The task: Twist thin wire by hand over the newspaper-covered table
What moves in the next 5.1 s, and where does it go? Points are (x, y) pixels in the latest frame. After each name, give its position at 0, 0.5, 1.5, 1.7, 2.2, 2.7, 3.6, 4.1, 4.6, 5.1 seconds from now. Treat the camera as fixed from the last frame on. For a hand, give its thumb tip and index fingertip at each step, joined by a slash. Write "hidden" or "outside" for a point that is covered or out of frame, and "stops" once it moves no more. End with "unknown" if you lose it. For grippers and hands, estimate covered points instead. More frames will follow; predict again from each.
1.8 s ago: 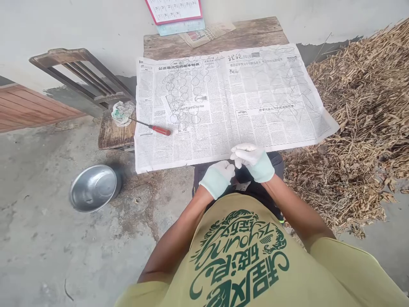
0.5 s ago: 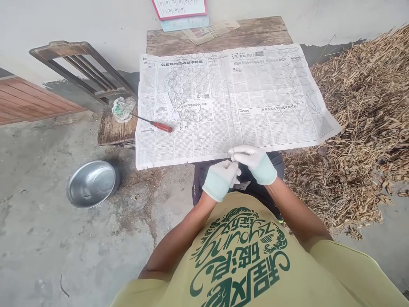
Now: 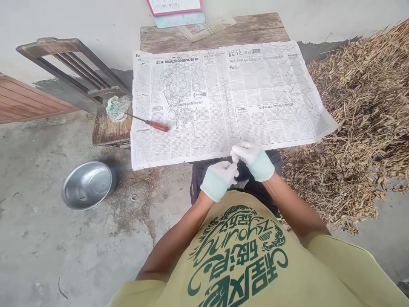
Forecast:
thin metal wire piece: (230, 159) (229, 159) (229, 160) (229, 159) (228, 159) (233, 159) (235, 164) (232, 164) (233, 166) (227, 171)
left hand: (235, 165)/(235, 176) (233, 161)/(235, 171) (230, 167)/(230, 175) (232, 163)/(233, 172) (235, 161)/(237, 171) (232, 160)/(234, 169) (231, 161)/(234, 168) (227, 161)/(230, 164) (230, 175)/(231, 170) (219, 165)/(225, 166)
right hand: (232, 149)/(232, 156) (232, 153)/(230, 158) (233, 161)/(234, 166) (233, 157)/(234, 164) (235, 156)/(237, 163) (239, 164)/(240, 169) (240, 163)/(241, 171) (237, 160)/(236, 166) (234, 160)/(234, 167) (231, 168)/(228, 171)

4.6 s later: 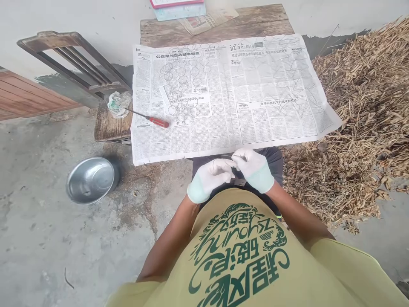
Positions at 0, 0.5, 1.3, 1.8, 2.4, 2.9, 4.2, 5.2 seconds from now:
thin metal wire piece: (233, 163) (227, 168) (217, 174) (223, 171) (227, 161) (232, 167) stops
left hand: (230, 171)/(231, 167) (219, 162)/(225, 163) (222, 164)/(225, 161) (220, 158)/(222, 165) (206, 147)/(219, 165) (224, 166)/(215, 179) (229, 173)/(237, 186) unknown
right hand: (234, 157)/(234, 164) (231, 165)/(227, 168) (228, 166)/(225, 172) (227, 166)/(224, 169) (236, 156)/(237, 166) (238, 155)/(236, 165) (239, 157)/(234, 159) (242, 153)/(237, 157)

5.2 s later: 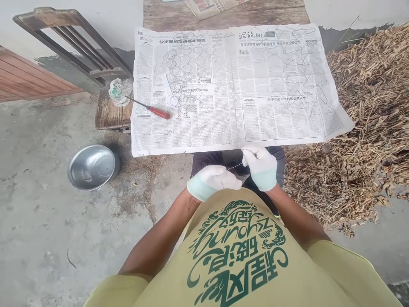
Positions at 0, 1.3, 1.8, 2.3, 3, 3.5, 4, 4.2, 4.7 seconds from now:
thin metal wire piece: (236, 165) (234, 157) (233, 156) (233, 155) (234, 148) (232, 148) (230, 150) (228, 148) (223, 151)
right hand: (245, 150)/(239, 155) (244, 143)/(239, 146) (241, 143)/(235, 147) (246, 139)/(240, 143) (250, 137)/(245, 141) (242, 139)/(236, 140) (241, 140)/(233, 136) (237, 140)/(236, 133) (227, 150)/(228, 155)

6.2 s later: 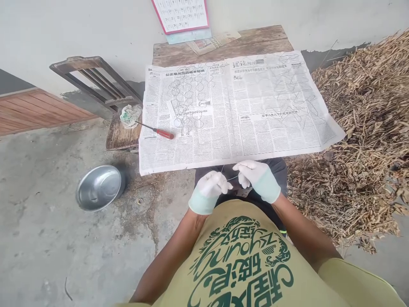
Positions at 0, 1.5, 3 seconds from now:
left hand: (222, 173)/(222, 188) (224, 176)/(220, 189) (225, 171)/(228, 168)
right hand: (240, 167)/(233, 170) (244, 172)/(250, 185) (245, 173)/(240, 178)

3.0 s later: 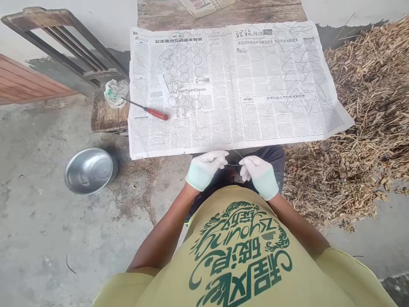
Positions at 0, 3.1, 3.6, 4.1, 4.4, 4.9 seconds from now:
thin metal wire piece: hidden hidden hidden (227, 43) (232, 94) (216, 131)
left hand: (225, 157)/(227, 154) (201, 172)/(206, 173) (205, 173)/(211, 173) (208, 167)/(215, 167) (205, 132)/(209, 129) (213, 120)/(219, 124)

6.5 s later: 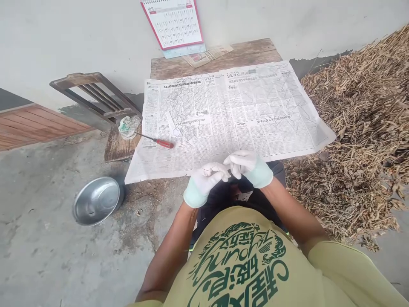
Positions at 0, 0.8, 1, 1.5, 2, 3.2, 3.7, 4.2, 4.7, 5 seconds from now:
thin metal wire piece: (225, 165) (222, 164) (220, 165) (224, 165) (222, 173) (222, 171) (223, 173) (222, 174) (217, 174) (215, 173)
left hand: (225, 171)/(225, 177) (225, 175)/(225, 179) (224, 177)/(224, 182) (221, 174)/(223, 181) (220, 177)/(224, 186) (225, 180)/(226, 188) (228, 186)/(230, 194) (228, 185)/(230, 193) (229, 187)/(230, 193) (227, 179)/(228, 184)
right hand: (227, 157)/(225, 164) (226, 157)/(224, 163) (224, 156)/(223, 162) (234, 150)/(230, 155) (225, 174)/(222, 171) unknown

